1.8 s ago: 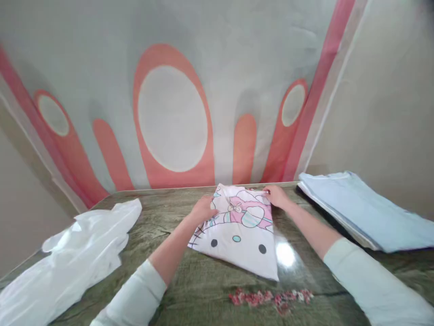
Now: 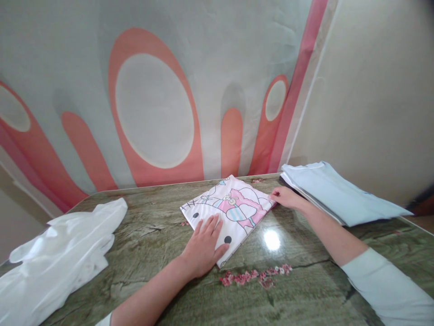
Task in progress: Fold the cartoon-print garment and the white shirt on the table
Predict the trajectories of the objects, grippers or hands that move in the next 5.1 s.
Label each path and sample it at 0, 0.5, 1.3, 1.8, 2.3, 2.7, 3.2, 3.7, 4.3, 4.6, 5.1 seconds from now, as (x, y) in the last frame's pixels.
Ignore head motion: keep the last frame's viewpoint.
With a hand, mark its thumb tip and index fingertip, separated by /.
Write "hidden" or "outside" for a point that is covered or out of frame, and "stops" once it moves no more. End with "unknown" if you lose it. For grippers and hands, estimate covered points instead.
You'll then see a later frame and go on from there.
pink and white cartoon-print garment: (229, 214) (228, 214) (228, 214) (227, 211) (227, 211) (228, 209) (228, 210) (228, 210) (227, 213) (229, 217) (242, 227)
right hand: (270, 196)/(273, 200) (260, 196)/(259, 190) (272, 194)/(272, 193) (278, 201)/(282, 206) (275, 199)/(274, 199) (277, 197)/(274, 200) (277, 194)/(267, 189) (250, 213)/(247, 201) (233, 230)/(227, 215) (239, 240)/(229, 219) (257, 238)/(244, 226)

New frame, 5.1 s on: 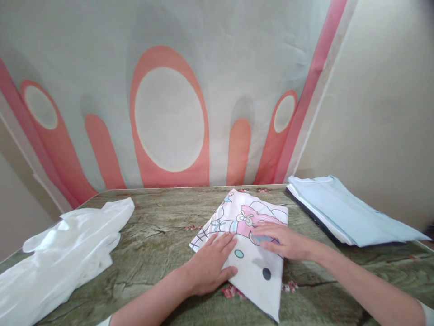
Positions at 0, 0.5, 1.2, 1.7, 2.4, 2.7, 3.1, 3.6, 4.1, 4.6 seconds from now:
left hand: (237, 271)/(240, 242) (240, 272)/(240, 241) (236, 270)/(237, 241) (198, 242)/(203, 230) (197, 242)/(201, 233) (197, 241)/(200, 232) (197, 241)/(200, 232) (196, 242)/(200, 232) (196, 246)/(200, 234) (196, 241)/(200, 233)
right hand: (263, 249)/(250, 235) (250, 209)/(247, 199) (250, 202)/(252, 193) (234, 204)/(229, 196) (234, 193)/(231, 194) (232, 194)/(230, 197) (232, 191)/(231, 194) (233, 192)/(232, 194) (232, 190)/(231, 190) (218, 209)/(223, 198)

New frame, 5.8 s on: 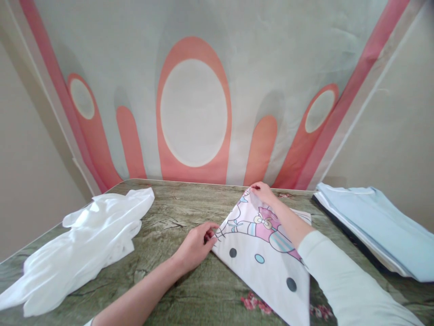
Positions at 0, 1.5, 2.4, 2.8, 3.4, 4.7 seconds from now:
pink and white cartoon-print garment: (267, 239) (264, 238) (268, 207) (272, 210) stops
left hand: (215, 238)/(220, 230) (212, 240)/(220, 233) (274, 268)/(275, 238) (287, 260)/(278, 240) (269, 240)/(272, 230) (268, 242)/(271, 231)
right hand: (252, 189)/(250, 189) (286, 214)/(287, 204) (286, 209)/(286, 204) (293, 239)/(278, 235) (291, 261)/(276, 259) (284, 264)/(269, 258)

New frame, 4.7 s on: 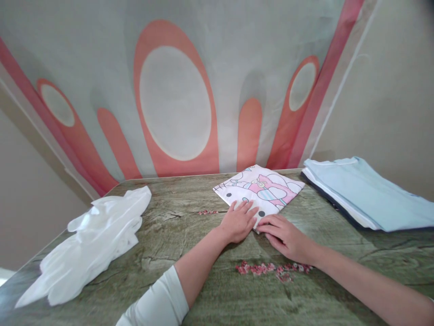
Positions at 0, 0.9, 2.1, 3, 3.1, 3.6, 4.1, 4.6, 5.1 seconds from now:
pink and white cartoon-print garment: (258, 192) (250, 203) (227, 207) (232, 203) (231, 204) (242, 206) (242, 208) (249, 201) (253, 207)
left hand: (257, 220)/(260, 210) (219, 210)/(215, 198) (248, 223)/(247, 207) (257, 247)/(259, 222) (258, 261)/(262, 228) (251, 249)/(261, 240) (291, 279)/(284, 242) (220, 204)/(224, 195) (261, 242)/(252, 237)
right hand: (271, 236)/(257, 233) (269, 254)/(269, 252) (269, 232)/(261, 227) (281, 192)/(278, 194) (278, 192)/(275, 191) (281, 203)/(281, 204) (281, 199)/(277, 195) (281, 198)/(290, 194) (283, 182)/(280, 176)

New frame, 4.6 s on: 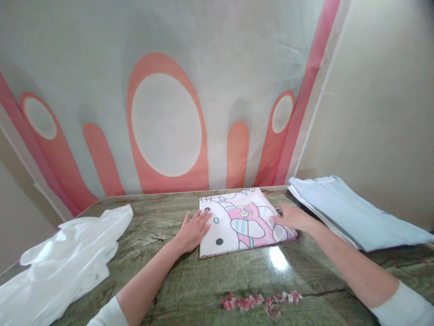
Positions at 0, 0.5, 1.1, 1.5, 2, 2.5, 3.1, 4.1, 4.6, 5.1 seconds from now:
pink and white cartoon-print garment: (240, 219) (244, 225) (248, 227) (248, 228) (251, 227) (244, 263) (241, 258) (245, 260) (244, 256) (241, 252)
left hand: (208, 225)/(212, 215) (249, 269)/(240, 263) (225, 194)/(221, 192) (229, 185)/(228, 186) (219, 191)/(225, 191) unknown
right hand: (270, 217)/(278, 212) (272, 200)/(269, 194) (264, 194)/(266, 192) (264, 185)/(263, 185) (283, 191)/(274, 187) unknown

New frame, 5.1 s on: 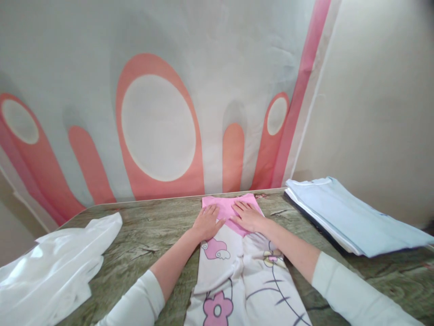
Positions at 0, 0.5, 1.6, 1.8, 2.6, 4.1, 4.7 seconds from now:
pink and white cartoon-print garment: (239, 261) (238, 265) (236, 272) (237, 279) (236, 298) (242, 308) (243, 311)
left hand: (225, 219)/(220, 208) (219, 212)/(215, 201) (222, 221)/(224, 212) (225, 234)/(227, 221) (221, 256)/(220, 236) outside outside
right hand: (232, 216)/(233, 205) (244, 214)/(241, 205) (240, 232)/(235, 217) (241, 245)/(235, 226) outside (238, 309)/(233, 315) outside

